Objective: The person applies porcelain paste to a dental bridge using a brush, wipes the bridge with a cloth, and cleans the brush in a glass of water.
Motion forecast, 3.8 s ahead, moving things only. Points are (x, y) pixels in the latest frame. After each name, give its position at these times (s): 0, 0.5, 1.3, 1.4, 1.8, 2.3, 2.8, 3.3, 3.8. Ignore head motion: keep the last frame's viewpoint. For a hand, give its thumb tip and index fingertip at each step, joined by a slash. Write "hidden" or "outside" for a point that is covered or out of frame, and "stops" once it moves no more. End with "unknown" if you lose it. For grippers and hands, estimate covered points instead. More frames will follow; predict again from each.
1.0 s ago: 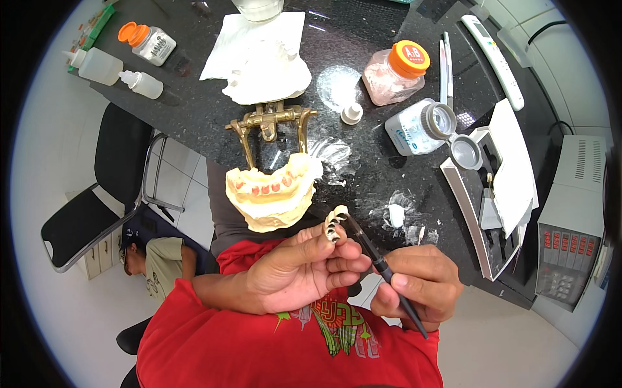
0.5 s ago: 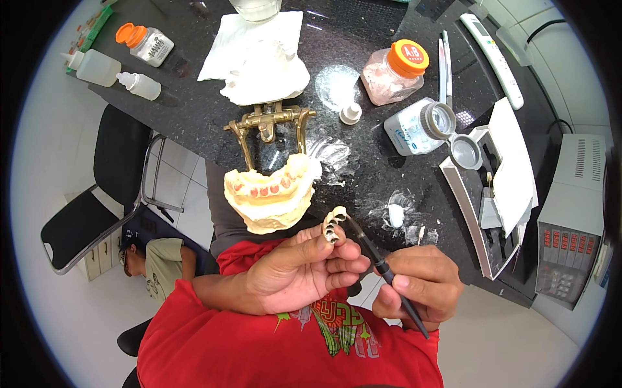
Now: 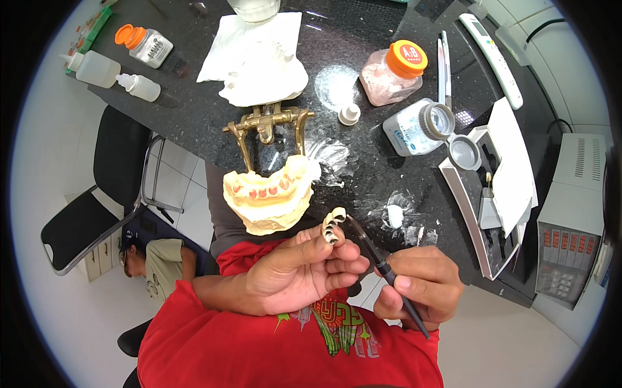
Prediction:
cream dental bridge: (331, 224) (334, 224) (347, 215) (345, 216) (344, 215) (343, 216) (341, 242) (381, 284) (392, 287)
black-handled brush: (387, 273) (454, 271) (424, 299) (418, 295) (411, 282) (408, 283) (513, 291) (529, 264) (487, 291)
white folded tissue: (512, 191) (512, 191) (512, 191) (512, 191) (512, 191) (512, 191) (512, 191) (525, 206) (447, 245)
left hand: (319, 242)/(335, 237) (320, 242)/(335, 237) (334, 233)/(343, 234) (333, 233)/(344, 232) (335, 234)/(342, 234) (328, 235)/(346, 230) (334, 256)/(346, 249) (367, 258)/(369, 264) (377, 262)/(382, 266)
right hand: (366, 283)/(399, 277) (426, 273)/(458, 266) (409, 299)/(436, 293) (402, 289)/(428, 284) (393, 266)/(414, 261) (389, 273)/(416, 271) (517, 260)/(526, 239) (526, 231)/(527, 228) (474, 264)/(471, 256)

